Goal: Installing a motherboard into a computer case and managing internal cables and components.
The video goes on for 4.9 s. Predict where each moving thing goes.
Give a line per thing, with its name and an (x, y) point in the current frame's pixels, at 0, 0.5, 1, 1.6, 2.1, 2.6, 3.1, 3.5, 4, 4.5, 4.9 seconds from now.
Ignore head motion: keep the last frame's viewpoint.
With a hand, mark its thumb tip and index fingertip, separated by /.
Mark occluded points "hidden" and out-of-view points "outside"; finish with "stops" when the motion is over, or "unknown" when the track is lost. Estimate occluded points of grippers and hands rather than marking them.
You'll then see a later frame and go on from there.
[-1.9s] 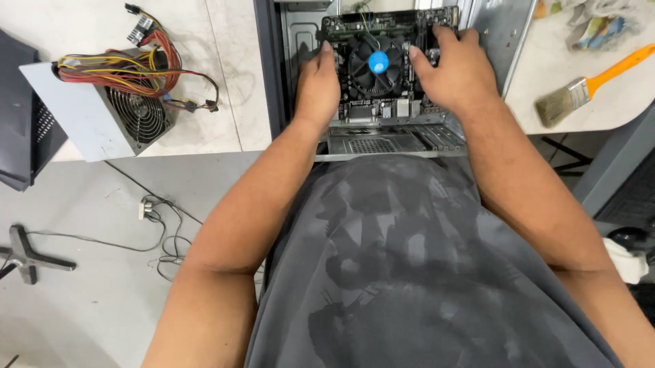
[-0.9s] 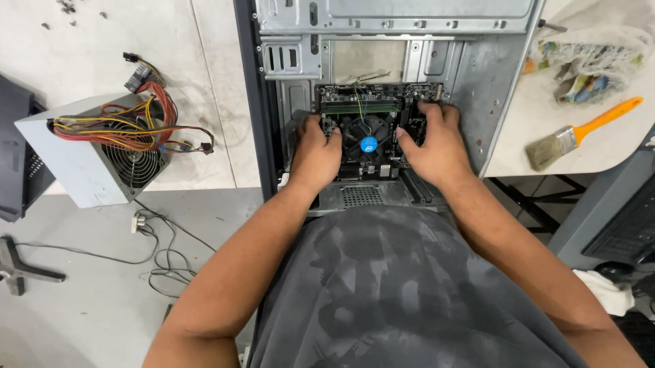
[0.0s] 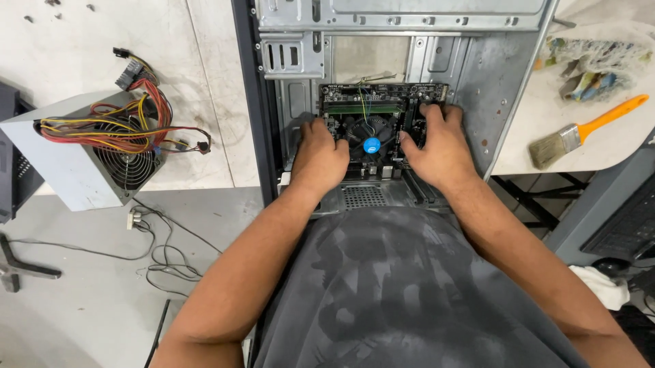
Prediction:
yellow screwdriver with white collar: hidden hidden hidden hidden hidden hidden (484, 138) (577, 141) (497, 238) (491, 232) (516, 246)
left hand: (340, 142)/(323, 123) (333, 149)/(326, 135) (328, 151)/(324, 144) (350, 155)/(341, 120) (353, 155)/(353, 116) (348, 148)/(355, 116) (342, 187)/(351, 166) outside (27, 7)/(40, 4) (46, 2)/(48, 1) outside
right hand: (401, 138)/(424, 109) (399, 141)/(422, 100) (399, 121)/(395, 90) (409, 130)/(396, 96) (437, 129)/(433, 106) (499, 141)/(504, 135) (481, 131)/(490, 121) (570, 139)/(567, 152) (502, 235)/(489, 237) (495, 231)/(484, 233) (521, 246)/(511, 249)

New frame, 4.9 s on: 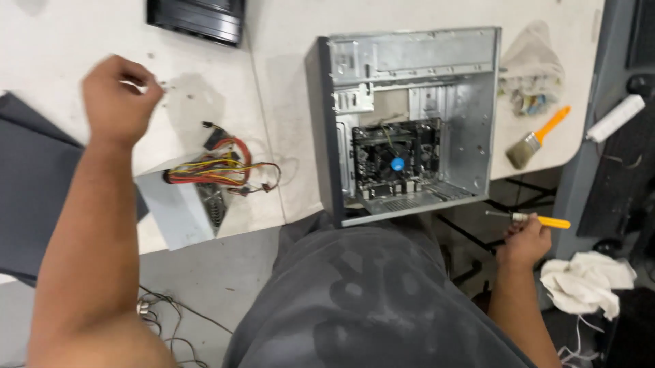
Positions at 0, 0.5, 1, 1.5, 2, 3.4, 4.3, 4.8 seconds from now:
yellow screwdriver with white collar: (532, 219) (515, 171) (418, 142) (374, 116) (358, 126) (350, 127) (351, 118) (350, 118)
left hand: (157, 83)/(154, 81) (422, 179)/(426, 182) (401, 149)/(404, 154) (357, 142)/(348, 129) (353, 143)/(349, 130) (348, 142)/(347, 139) (352, 141)/(355, 135) (358, 146)/(354, 142)
right hand: (535, 217)/(529, 222) (502, 164)/(505, 154) (412, 151)/(414, 146) (377, 124)/(379, 117) (370, 128)/(363, 120) (366, 133)/(361, 125) (362, 136)/(365, 122) (364, 133)/(365, 110)

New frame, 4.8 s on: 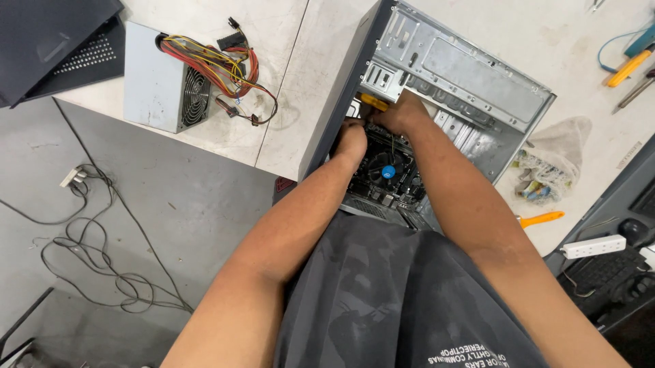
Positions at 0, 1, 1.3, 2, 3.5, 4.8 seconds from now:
yellow screwdriver with white collar: (372, 101) (373, 102) (373, 103) (433, 132) (383, 120) (395, 125)
left hand: (364, 130)/(362, 126) (361, 132)/(360, 127) (361, 131)/(361, 128) (360, 124)/(366, 124) (364, 128)/(361, 115) (374, 125)/(384, 127)
right hand: (376, 122)/(389, 103) (369, 123)/(384, 104) (373, 123)/(387, 113) (428, 131)/(432, 121) (376, 124)/(387, 122) (401, 141)/(397, 140)

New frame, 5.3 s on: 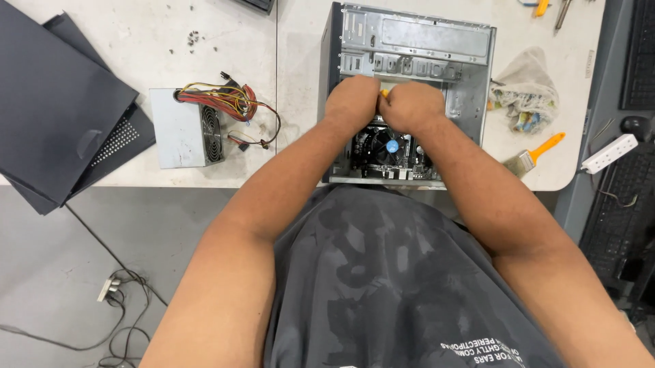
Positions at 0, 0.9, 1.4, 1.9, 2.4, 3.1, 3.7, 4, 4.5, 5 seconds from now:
yellow screwdriver with white collar: (384, 94) (381, 93) (375, 96) (369, 106) (373, 101) (374, 101) (375, 102) (417, 119) (506, 141) (553, 148)
left hand: (366, 98)/(365, 105) (367, 101)/(364, 109) (364, 91)/(366, 95) (276, 82)/(285, 77) (100, 55)/(120, 53) (154, 49)/(161, 52) (198, 36)/(202, 36) (200, 32)/(199, 35) outside/(268, 10) (455, 109)/(449, 113)
right hand: (380, 104)/(394, 114) (379, 104)/(389, 107) (374, 109)/(383, 106) (370, 106)/(383, 99) (368, 99)/(388, 102) (368, 97)/(390, 101) (372, 99)/(390, 107) (425, 118)/(438, 132) (523, 145)/(525, 159) (571, 150)/(575, 161)

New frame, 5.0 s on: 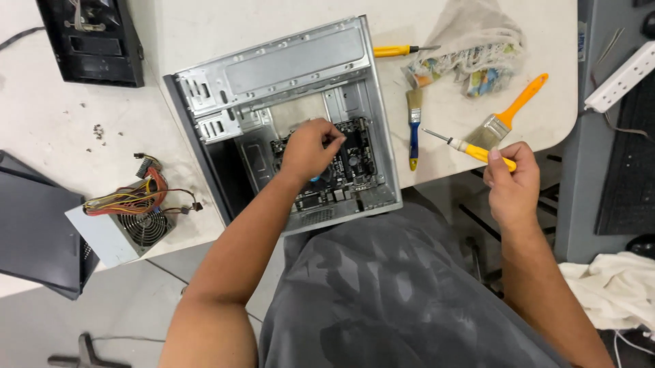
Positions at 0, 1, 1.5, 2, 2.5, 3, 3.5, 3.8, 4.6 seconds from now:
left hand: (343, 137)/(340, 141) (357, 123)/(356, 122) stops
right hand: (494, 149)/(501, 162) (497, 143)/(499, 149) (489, 149)/(493, 155) (486, 147)/(489, 151) (484, 149)/(488, 153) (483, 149)/(487, 152) (481, 151)/(485, 153) stops

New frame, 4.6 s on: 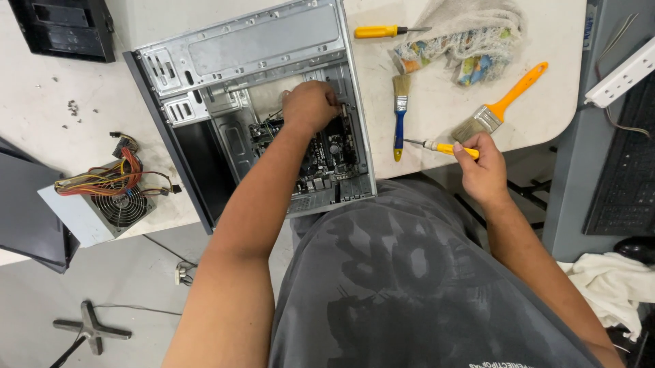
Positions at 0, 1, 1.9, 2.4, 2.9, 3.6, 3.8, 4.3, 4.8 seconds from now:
yellow screwdriver with white collar: (444, 148) (446, 153) (325, 123) (325, 117) (324, 118) (315, 114) (313, 118) (311, 125) (305, 125)
left hand: (331, 107)/(332, 105) (333, 111)/(322, 111) (309, 112)/(307, 109) (302, 112)/(306, 109) (305, 113)/(305, 110) (316, 112)/(307, 112) (319, 114)/(309, 113) (300, 120)/(309, 115) (303, 114)/(311, 114)
right hand: (458, 145)/(463, 149) (470, 150)/(471, 154) (321, 128)/(328, 116) (320, 119)/(330, 108) (319, 120)/(328, 110) (308, 113)/(342, 112) (321, 126)/(331, 116) (306, 121)/(337, 122) (305, 127)/(320, 125)

